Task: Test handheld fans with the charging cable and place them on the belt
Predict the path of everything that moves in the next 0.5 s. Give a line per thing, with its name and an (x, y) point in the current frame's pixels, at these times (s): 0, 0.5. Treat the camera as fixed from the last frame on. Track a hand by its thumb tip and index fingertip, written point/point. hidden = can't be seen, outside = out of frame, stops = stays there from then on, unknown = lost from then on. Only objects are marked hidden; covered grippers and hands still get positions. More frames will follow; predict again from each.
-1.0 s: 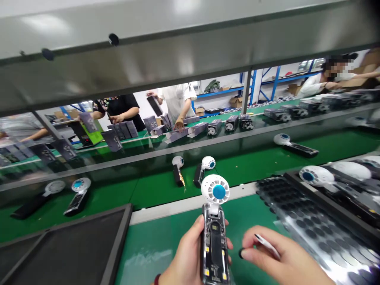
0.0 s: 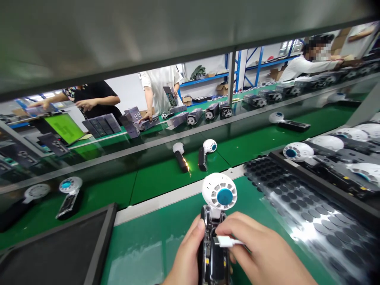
white charging cable: (227, 241) (239, 226)
left hand: (205, 218)/(220, 215) (211, 225)/(210, 208)
right hand: (236, 241)/(217, 243) (231, 227)/(226, 221)

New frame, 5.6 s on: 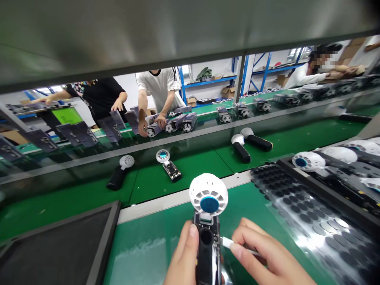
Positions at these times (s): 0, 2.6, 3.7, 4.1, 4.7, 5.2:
black and white handheld fan: (208, 230) (199, 160) stops
black and white handheld fan: (120, 173) (177, 242) (205, 253) stops
white charging cable: (230, 245) hidden (211, 274) (210, 268) (206, 277) outside
left hand: (196, 219)/(208, 229) (196, 246)/(174, 224) outside/(197, 240) outside/(197, 240) outside/(198, 238) outside/(197, 237)

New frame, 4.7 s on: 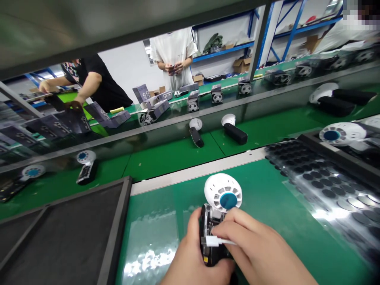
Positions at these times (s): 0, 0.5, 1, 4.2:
black and white handheld fan: (217, 220) (216, 219) (201, 220) (131, 147)
black and white handheld fan: (86, 168) (86, 168) (86, 168) (191, 219)
white charging cable: (215, 241) (228, 265) (225, 229) (238, 212)
left hand: (228, 258)/(206, 209) (236, 257)/(205, 207) (204, 217)/(203, 205) (189, 225)/(199, 210)
right hand: (230, 235)/(214, 246) (229, 233)/(222, 235) (229, 224)/(232, 248) (219, 219)/(221, 220)

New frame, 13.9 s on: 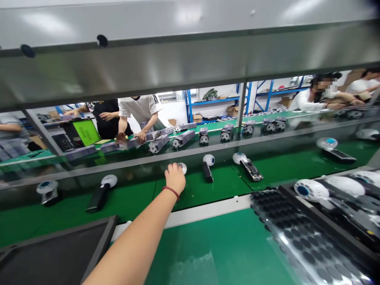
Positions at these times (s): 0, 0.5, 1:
black and white handheld fan: (179, 173) (187, 173) (195, 273)
black and white handheld fan: (208, 168) (215, 167) (190, 181)
left hand: (189, 174)/(186, 167) (216, 170)/(215, 168) outside/(190, 281)

